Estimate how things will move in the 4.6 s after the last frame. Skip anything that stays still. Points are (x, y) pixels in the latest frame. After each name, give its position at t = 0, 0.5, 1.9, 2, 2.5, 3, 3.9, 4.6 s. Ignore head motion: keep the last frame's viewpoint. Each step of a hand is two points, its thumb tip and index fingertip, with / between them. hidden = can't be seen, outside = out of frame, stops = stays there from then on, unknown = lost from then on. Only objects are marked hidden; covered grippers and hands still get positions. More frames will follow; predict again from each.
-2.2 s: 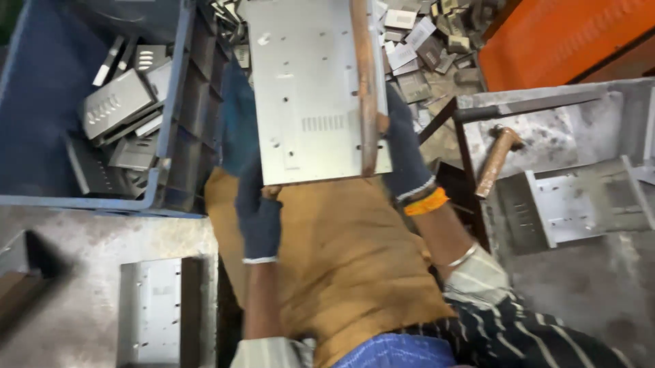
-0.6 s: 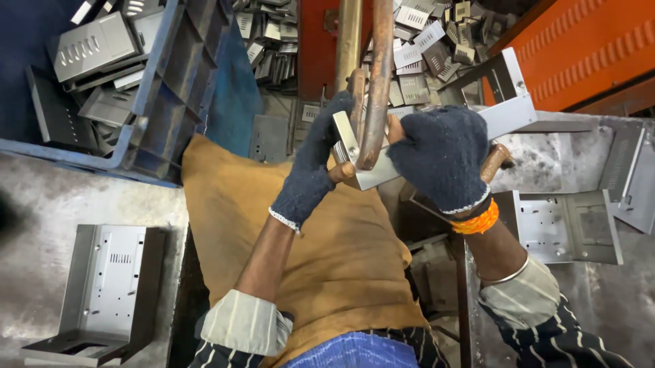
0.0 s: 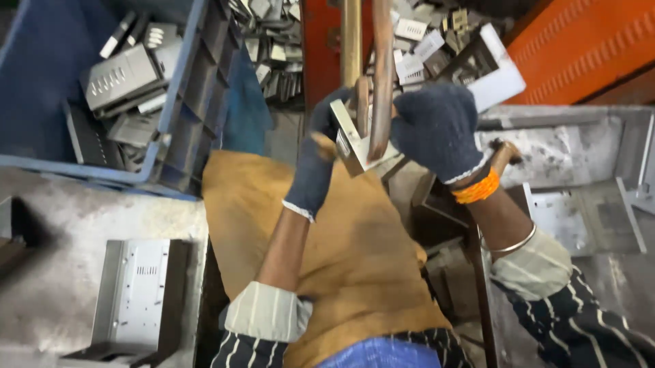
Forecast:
bent sheet-metal chassis with louvered end: (430, 112) (386, 191) (308, 93) (308, 90) (311, 82) (358, 102) (590, 184) (514, 197)
left hand: (323, 133)/(342, 94) (267, 201)/(284, 188) (344, 133)/(324, 136) (349, 129)/(326, 132) (355, 119)/(334, 125) (358, 123)/(340, 144) (502, 222)/(506, 216) (227, 223)/(217, 215)
right hand: (394, 117)/(398, 117) (411, 170)/(397, 188) (363, 161)/(387, 113) (362, 161)/(390, 110) (387, 148)/(391, 116) (423, 129)/(404, 108) (601, 217)/(601, 231) (282, 229)/(260, 220)

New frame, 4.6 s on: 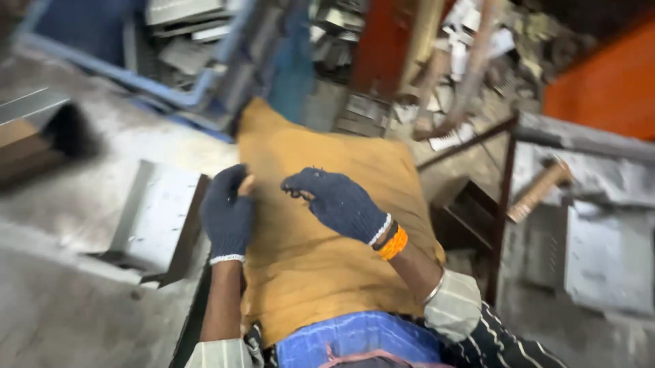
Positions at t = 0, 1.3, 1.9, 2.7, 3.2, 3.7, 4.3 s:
bent perforated sheet-metal chassis: (159, 225) hidden (461, 94) (459, 99) (457, 101) (462, 96) (466, 106)
small louvered metal panel: outside outside outside outside (95, 3) (311, 155) (355, 147)
left hand: (251, 183)/(243, 173) (283, 116)/(282, 105) (235, 44)/(227, 25) outside (92, 30)/(66, 33) (296, 153)/(325, 152) (332, 132)/(354, 158)

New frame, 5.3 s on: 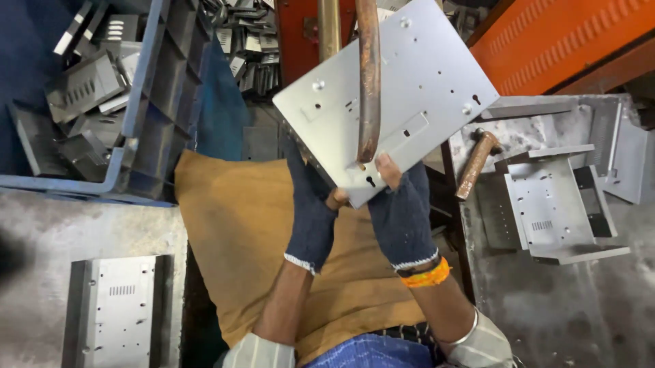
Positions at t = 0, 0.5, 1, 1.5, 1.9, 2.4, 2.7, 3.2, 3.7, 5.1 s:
bent perforated sheet-metal chassis: (387, 102) (385, 75) (386, 79) (387, 82) (377, 104) (394, 101) (396, 102) (397, 95) (392, 86) (338, 92)
small louvered metal panel: (310, 158) (304, 113) (304, 113) (304, 126) (334, 153) (372, 188) (375, 189) hidden hidden hidden
left hand: (348, 192)/(291, 136) (343, 153)/(292, 102) (341, 154)/(290, 105) (336, 165)/(293, 109) (278, 154)/(267, 130) (310, 169)/(326, 130) (317, 172)/(330, 143) (318, 175)/(326, 153) (358, 180)/(329, 136) (276, 172)/(274, 154)
right hand: (386, 160)/(385, 142) (394, 136)/(377, 120) (371, 139)/(369, 121) (382, 136)/(383, 110) (400, 151)/(393, 121) (440, 122)/(424, 121) (439, 130)/(427, 114) (434, 130)/(431, 103) (439, 110)/(422, 86) (392, 124)/(385, 97)

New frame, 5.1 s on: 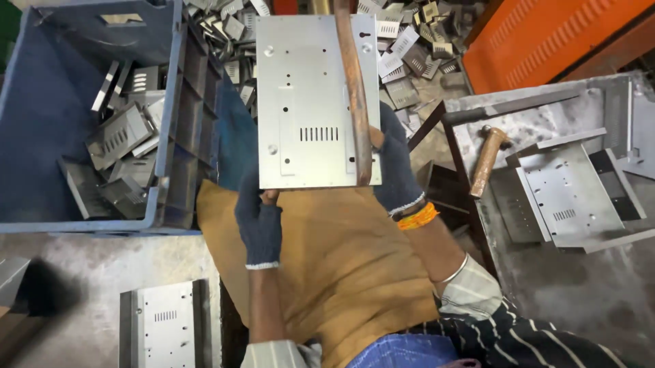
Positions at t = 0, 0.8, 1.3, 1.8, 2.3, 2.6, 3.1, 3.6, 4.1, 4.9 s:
bent perforated sheet-metal chassis: (317, 102) (373, 153) (398, 128) (381, 121) (326, 229) (275, 188) (255, 142) (265, 142) (282, 139) (604, 139)
small louvered metal panel: hidden (312, 157) (319, 155) (311, 154) (328, 227) (360, 190) (353, 144) (359, 149) (366, 150) (471, 174)
left hand: (270, 184)/(267, 168) (326, 162)/(300, 122) (334, 178)/(305, 118) (320, 155)/(303, 128) (284, 215)/(288, 205) (322, 169)/(296, 191) (309, 133)/(281, 149) (318, 138)/(296, 148) (326, 133)/(306, 139) (525, 232)/(545, 196)
right hand: (370, 124)/(362, 100) (356, 128)/(368, 148) (356, 129)/(381, 146) (351, 126)/(362, 132) (381, 189)/(385, 211) (385, 173)/(383, 149) (337, 179)/(357, 116) (349, 181)/(359, 127) (394, 151)/(364, 125) (577, 179)/(600, 179)

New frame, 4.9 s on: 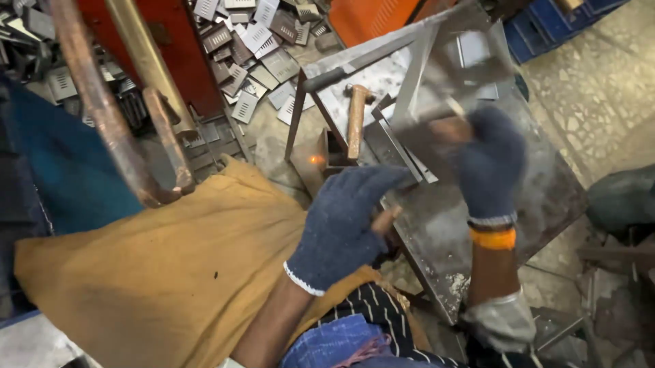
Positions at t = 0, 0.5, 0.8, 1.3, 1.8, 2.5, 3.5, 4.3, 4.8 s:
bent perforated sheet-metal chassis: (450, 87) (455, 109) (429, 142) stops
bent perforated sheet-metal chassis: outside outside outside outside outside outside hidden (64, 251) (81, 258)
small louvered metal panel: (348, 158) (407, 153) stops
small louvered metal panel: outside outside outside outside outside outside (100, 258) (211, 247) (219, 216)
left hand: (398, 211)/(402, 171) (352, 203)/(357, 172) (234, 210)/(233, 207) outside outside outside (89, 278)/(112, 238) (178, 239)/(210, 216) (151, 207)/(191, 185)
right hand: (442, 130)/(460, 125) (406, 119)/(418, 104) (291, 173)/(281, 159) outside outside (136, 287)/(148, 240) (279, 159)/(264, 93) (255, 198)/(256, 171) (253, 210)/(257, 172)

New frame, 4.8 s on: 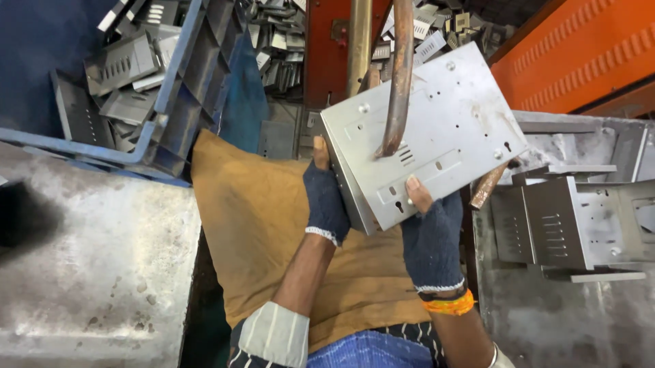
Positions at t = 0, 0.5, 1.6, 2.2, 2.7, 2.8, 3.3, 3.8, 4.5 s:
bent perforated sheet-metal chassis: (425, 133) (431, 116) (417, 64) (426, 59) (430, 58) (427, 66) (440, 86) (444, 80) (445, 75)
small louvered metal panel: (346, 179) (337, 163) (327, 101) (324, 98) (327, 111) (335, 137) (390, 179) (392, 171) hidden
left hand: (316, 142)/(343, 142) (372, 202)/(322, 141) (358, 144)/(315, 93) (345, 124)/(314, 87) (340, 135)/(316, 101) (327, 129)/(305, 100) (342, 143)/(354, 107) (344, 142)/(357, 118) (350, 152)/(356, 127)
right hand: (413, 185)/(424, 158) (418, 179)/(427, 156) (384, 139)/(403, 113) (405, 114)/(414, 93) (408, 118)/(420, 92) (411, 129)/(422, 99) (479, 123)/(464, 124) (469, 110)/(459, 96) (467, 109)/(458, 89)

